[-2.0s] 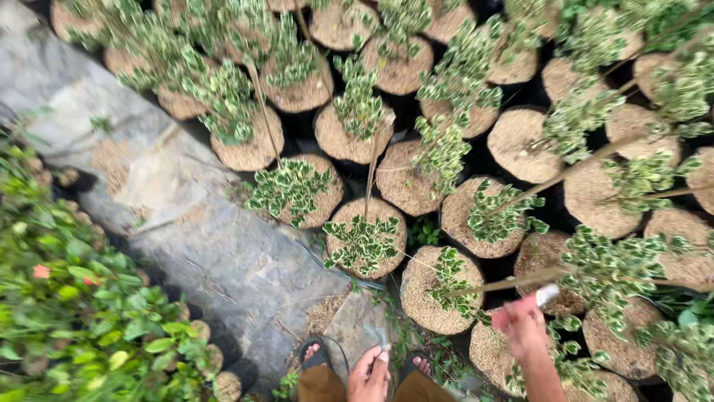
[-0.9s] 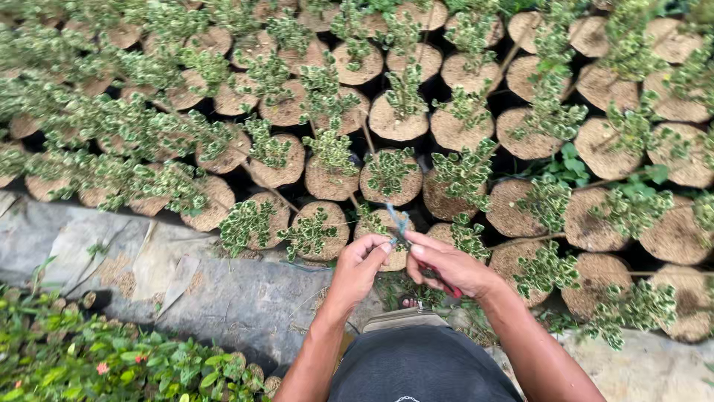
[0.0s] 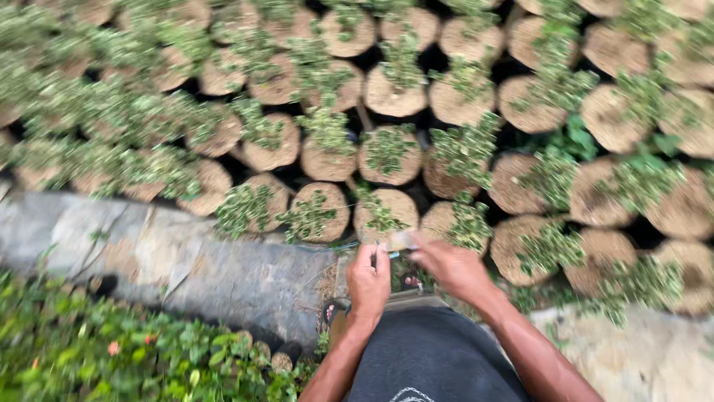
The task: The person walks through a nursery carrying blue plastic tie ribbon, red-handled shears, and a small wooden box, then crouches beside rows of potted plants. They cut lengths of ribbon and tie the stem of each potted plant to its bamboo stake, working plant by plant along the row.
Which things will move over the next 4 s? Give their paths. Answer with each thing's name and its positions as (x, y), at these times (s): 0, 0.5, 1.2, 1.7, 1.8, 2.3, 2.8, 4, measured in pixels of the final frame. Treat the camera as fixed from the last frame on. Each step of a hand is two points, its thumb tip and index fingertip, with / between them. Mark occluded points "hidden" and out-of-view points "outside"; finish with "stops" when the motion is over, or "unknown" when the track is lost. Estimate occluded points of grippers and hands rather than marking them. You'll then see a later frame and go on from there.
red-handled cutter: (406, 241) (324, 277) (176, 308) (127, 230) (129, 217) (125, 195) (109, 221) (135, 305)
blue ribbon strip: (385, 254) (270, 307) (158, 322) (110, 236) (106, 227) (100, 198) (87, 206) (138, 273)
left hand: (376, 245)/(374, 248) (245, 286)/(247, 279) (164, 320)/(167, 314) (110, 241)/(112, 245) (100, 228)/(103, 233) (92, 198)/(95, 201) (64, 207)/(72, 211) (80, 250)/(89, 240)
right hand: (422, 257)/(418, 230) (305, 293)/(307, 279) (162, 330)/(166, 326) (111, 243)/(115, 246) (115, 229)/(116, 232) (112, 205)/(115, 207) (101, 222)/(106, 219) (125, 285)/(133, 287)

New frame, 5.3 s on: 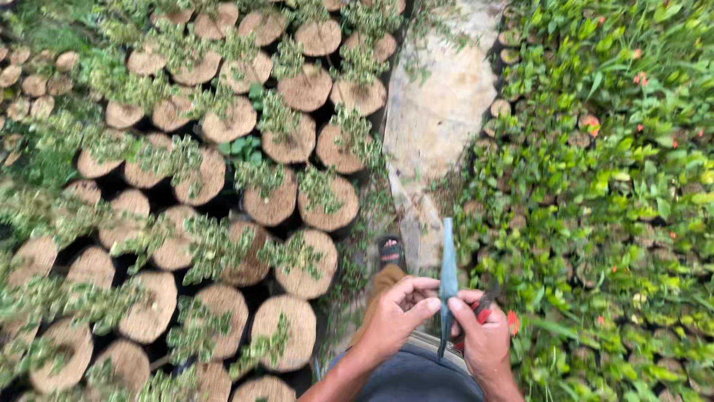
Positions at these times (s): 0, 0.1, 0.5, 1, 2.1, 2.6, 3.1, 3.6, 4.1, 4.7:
red-handled cutter: (483, 307) (470, 249) (478, 117) outside outside outside outside outside outside outside
blue ribbon strip: (448, 285) (436, 231) (447, 100) outside outside outside outside outside outside outside
left hand: (438, 302)/(439, 285) (437, 243)/(436, 235) (447, 91)/(445, 96) outside outside outside outside outside outside outside
right hand: (457, 302)/(454, 298) (444, 250)/(441, 251) (453, 120)/(454, 124) outside outside unknown

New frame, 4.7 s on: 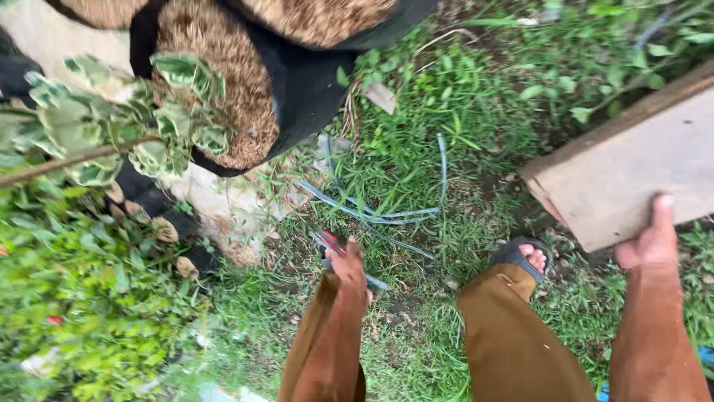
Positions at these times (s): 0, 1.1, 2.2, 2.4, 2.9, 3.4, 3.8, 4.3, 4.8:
red-handled cutter: (332, 243) hidden outside outside outside outside outside hidden hidden
small wooden box: (636, 162) (386, 260) outside outside hidden hidden hidden hidden hidden
bunch of blue tie ribbons: (374, 214) hidden outside outside outside outside outside hidden hidden
left hand: (352, 227)/(340, 235) (150, 322)/(158, 325) outside outside outside outside outside unknown
right hand: (673, 165)/(643, 153) (373, 291)/(400, 275) outside unknown

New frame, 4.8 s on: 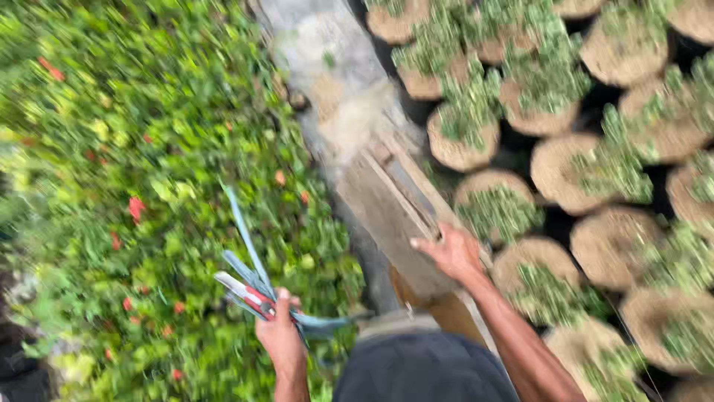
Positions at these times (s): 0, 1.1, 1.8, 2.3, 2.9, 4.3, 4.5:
red-handled cutter: (248, 295) (324, 37) (372, 45) (374, 45) (341, 68) (348, 119) (348, 119)
small wooden box: (404, 212) (393, 151) hidden hidden hidden hidden hidden
bunch of blue tie ribbons: (273, 304) (337, 39) (375, 34) (371, 46) (337, 77) (359, 103) (359, 103)
left hand: (283, 292)/(282, 290) (341, 43)/(339, 47) (383, 48)/(383, 50) (387, 48)/(387, 48) (347, 70)/(342, 71) (363, 81)/(365, 81) (373, 81)/(377, 81)
right hand: (412, 242)/(438, 222) (385, 157)/(402, 154) unknown

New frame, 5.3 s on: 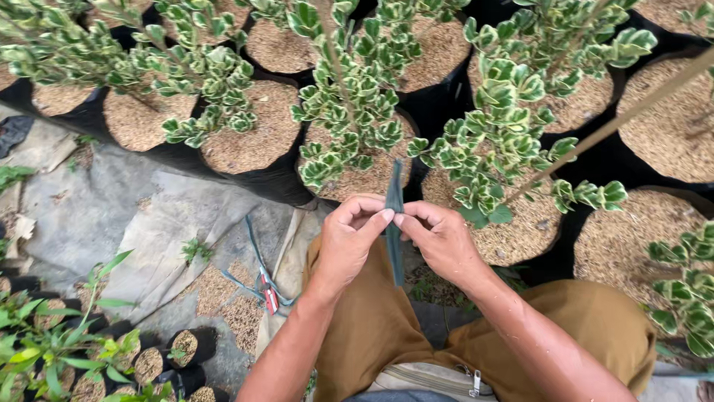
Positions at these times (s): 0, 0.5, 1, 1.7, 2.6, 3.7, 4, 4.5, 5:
blue ribbon strip: (395, 218) (443, 216) (463, 247) (530, 253) (591, 247) (525, 222) (534, 225) (550, 232) (572, 242)
blue ribbon strip: hidden hidden (632, 250) outside stops
blue ribbon strip: hidden hidden hidden hidden (408, 238) (493, 265) stops
small green weed: (486, 213) (486, 213) (486, 213) (486, 213) (486, 213) (485, 212) (486, 226) (463, 243) hidden
left hand: (388, 213)/(389, 209) (419, 229)/(419, 228) (418, 253)/(417, 256) (500, 263)/(500, 264) (349, 207)/(350, 228) (468, 217)/(465, 203) (462, 233)/(464, 216) (462, 267)/(453, 248) (549, 296)/(547, 270)
right hand: (398, 219)/(392, 216) (448, 225)/(445, 223) (645, 250)/(644, 254) (513, 261)/(505, 262) (606, 235)/(604, 232) (488, 252)/(494, 235) (489, 260)/(497, 248) (516, 238)/(522, 238) (418, 266)/(430, 262)

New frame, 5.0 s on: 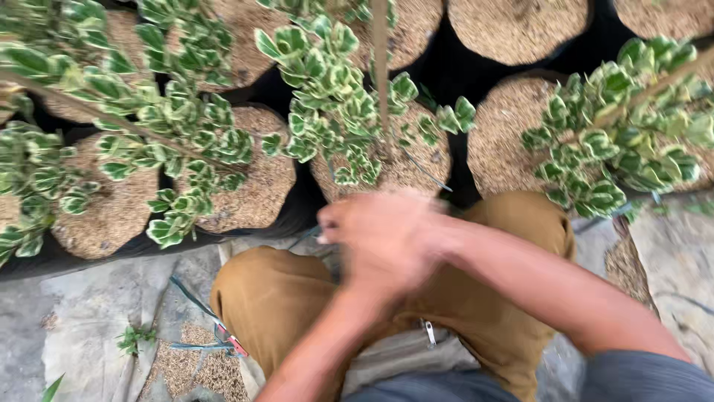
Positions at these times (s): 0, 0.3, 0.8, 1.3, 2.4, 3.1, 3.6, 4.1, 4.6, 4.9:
blue ribbon strip: (424, 171) (428, 174) (396, 148) (405, 137) hidden hidden hidden hidden hidden hidden
left hand: (425, 232)/(415, 207) (336, 225)/(337, 215) (348, 128)/(343, 106) (366, 119)/(362, 111) (329, 129)/(345, 121) (345, 124)/(355, 119) (349, 123)/(352, 118) (360, 128)/(365, 129) (356, 138)/(354, 135) (362, 133)/(363, 127)
right hand: (335, 246)/(347, 235) (416, 170)/(423, 165) (399, 172)/(399, 161) (383, 157)/(378, 134) (402, 147)/(386, 130) (397, 159)/(387, 136) (392, 156)/(386, 131) (396, 152)/(391, 131) (397, 149)/(394, 123) (394, 151)/(394, 133)

